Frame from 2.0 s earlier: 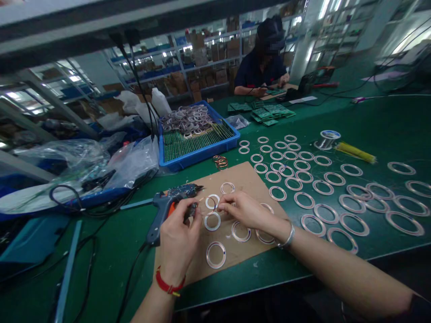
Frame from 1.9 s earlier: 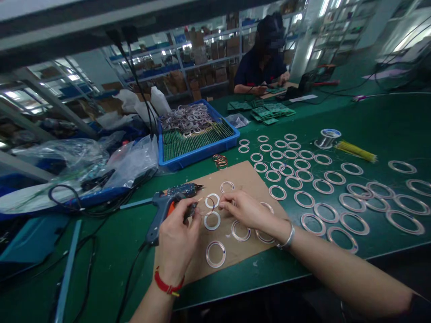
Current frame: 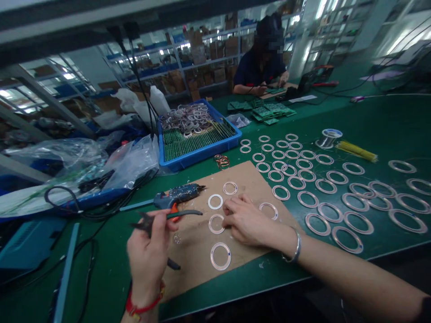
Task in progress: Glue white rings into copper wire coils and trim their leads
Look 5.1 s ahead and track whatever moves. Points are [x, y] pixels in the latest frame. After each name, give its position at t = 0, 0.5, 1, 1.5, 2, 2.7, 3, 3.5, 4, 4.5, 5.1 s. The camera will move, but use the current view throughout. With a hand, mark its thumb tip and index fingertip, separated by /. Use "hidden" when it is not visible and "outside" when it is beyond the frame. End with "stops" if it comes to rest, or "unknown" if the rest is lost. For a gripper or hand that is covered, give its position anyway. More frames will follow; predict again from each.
cutting pliers: [152, 225] [133, 244] [104, 271] [212, 191] [195, 186] [203, 192] [210, 198] [191, 190] [193, 190] [193, 186] [193, 246]
copper wire coil: hidden [217, 160] [223, 150] [218, 186] [210, 180] [214, 193] [215, 200] stops
right hand: [229, 226]/[227, 227] [217, 162]/[220, 160] [226, 146]/[226, 150] [221, 177]/[220, 180] [228, 171]/[232, 173] [223, 192]/[222, 191] [223, 198]/[227, 200] [226, 203]/[223, 202] [227, 206]/[222, 206] [229, 204]/[221, 205] [223, 204]/[223, 205]

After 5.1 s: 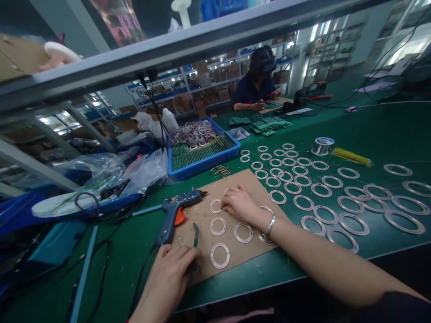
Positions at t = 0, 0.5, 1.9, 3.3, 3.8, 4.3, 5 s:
cutting pliers: [195, 244] [190, 274] stops
white ring with copper coil: [228, 192] [228, 192] [224, 201] [241, 170] stops
left hand: [186, 262]/[200, 256] [209, 207]/[215, 202] [216, 196]/[217, 195] [200, 201]/[202, 209] [204, 218]/[198, 227] [196, 222]/[201, 224] [215, 209]/[216, 198]
right hand: [223, 207]/[223, 208] [242, 165]/[244, 168] [219, 194]/[222, 193] [227, 185]/[230, 188] [230, 191]/[231, 193] stops

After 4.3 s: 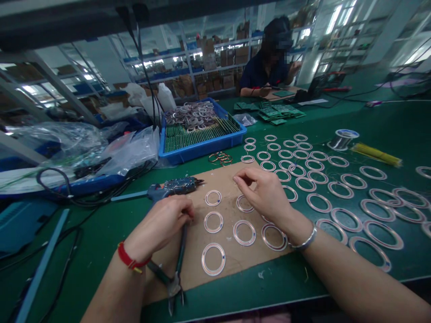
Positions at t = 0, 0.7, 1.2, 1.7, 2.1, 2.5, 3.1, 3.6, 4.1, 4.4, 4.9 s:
copper wire coil: [213, 222] [213, 222] [213, 222] [213, 222] [213, 222] [213, 222] [213, 222] [214, 222] [218, 194] [219, 198] [223, 209]
white ring: [213, 222] [213, 222] [213, 222] [213, 222] [213, 222] [213, 222] [213, 222] [214, 222] [218, 194] [219, 198] [223, 209]
copper wire coil: [213, 197] [214, 198] [221, 190] [220, 195] [220, 210] [252, 170] [251, 175] hidden hidden hidden hidden
white ring: [213, 197] [214, 198] [221, 190] [220, 195] [220, 211] [252, 170] [251, 174] stops
left hand: [187, 216]/[193, 219] [212, 203]/[214, 190] [224, 195]/[217, 175] [218, 197]/[217, 187] [218, 198]/[216, 203] [219, 197]/[209, 210] [209, 198]/[198, 210] [208, 230]/[218, 209] [224, 201]/[212, 187] [214, 197]/[212, 194] [217, 197]/[216, 204]
right hand: [236, 180]/[237, 183] [236, 180]/[237, 184] [223, 190]/[224, 188] [220, 191]/[223, 188] [217, 208]/[222, 203] [249, 167]/[250, 168] [253, 163]/[252, 158] [248, 168]/[244, 164] [221, 196]/[223, 190] [224, 193]/[222, 192] [223, 205]/[219, 203]

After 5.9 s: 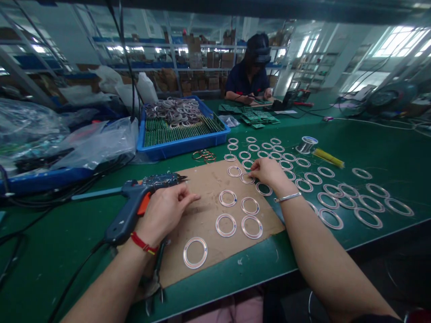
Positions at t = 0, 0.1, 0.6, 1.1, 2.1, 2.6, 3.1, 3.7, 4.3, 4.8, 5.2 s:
white ring with copper coil: [228, 198] [228, 198] [228, 198] [228, 198] [227, 197] [213, 190] [204, 189] [205, 202] [246, 155] [249, 146] [251, 140]
left hand: [198, 195]/[188, 203] [196, 193]/[191, 202] [204, 203]/[198, 208] [195, 198]/[200, 199] [194, 205]/[193, 206] [195, 191]/[191, 201] [206, 194]/[198, 184] [200, 189]/[202, 192] [193, 192]/[197, 192] [193, 192]/[192, 198] [199, 195]/[189, 202]
right hand: [251, 175]/[253, 172] [249, 176]/[250, 175] [243, 178]/[242, 177] [251, 162]/[252, 165] [233, 190]/[233, 191] [214, 184]/[218, 180] [212, 177]/[209, 176] [206, 199]/[206, 192] [248, 152]/[249, 150] unknown

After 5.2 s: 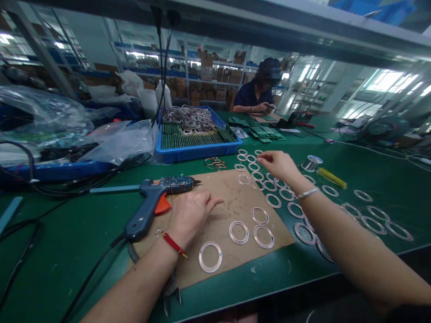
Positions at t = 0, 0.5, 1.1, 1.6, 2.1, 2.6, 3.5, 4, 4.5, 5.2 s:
white ring with copper coil: [260, 215] [264, 214] [229, 203] [227, 220] [326, 175] [369, 195] stops
white ring with copper coil: [263, 237] [263, 237] [263, 237] [263, 237] [263, 237] [263, 237] [272, 229] [245, 214] [242, 230] [283, 218]
left hand: [217, 201]/[205, 207] [222, 202]/[213, 210] [228, 208]/[227, 199] [228, 202]/[224, 208] [215, 199]/[211, 197] unknown
right hand: [259, 161]/[259, 161] [265, 206]/[266, 206] [231, 198]/[233, 196] [228, 210]/[229, 209] [336, 175]/[335, 173] [373, 193]/[373, 192] [276, 223]/[278, 223] [250, 212]/[252, 207] [244, 233]/[241, 217] [293, 212]/[288, 207]

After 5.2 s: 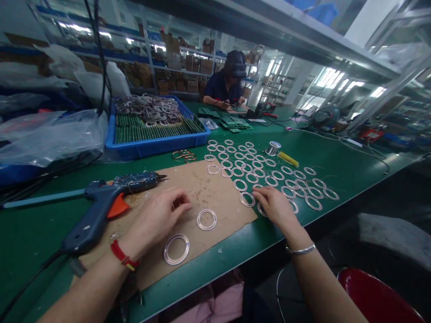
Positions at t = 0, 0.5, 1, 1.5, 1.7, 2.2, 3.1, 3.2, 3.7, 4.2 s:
white ring with copper coil: [207, 220] [206, 219] [212, 215] [210, 222] [208, 234] [313, 213] [309, 212] stops
left hand: [190, 202]/[185, 205] [204, 228]/[211, 203] [217, 227]/[213, 207] [211, 215]/[208, 216] [211, 213]/[209, 219] [200, 204]/[194, 206] [198, 203]/[190, 209] [198, 203]/[188, 212] [197, 204]/[191, 209] [175, 212]/[191, 204]
right hand: [255, 192]/[252, 189] [246, 209]/[252, 226] [218, 214]/[221, 210] [218, 219]/[217, 216] [213, 230]/[211, 225] [317, 210]/[321, 213] [315, 207]/[316, 209] [316, 207]/[316, 210] [330, 204]/[328, 213] [222, 223]/[221, 218]

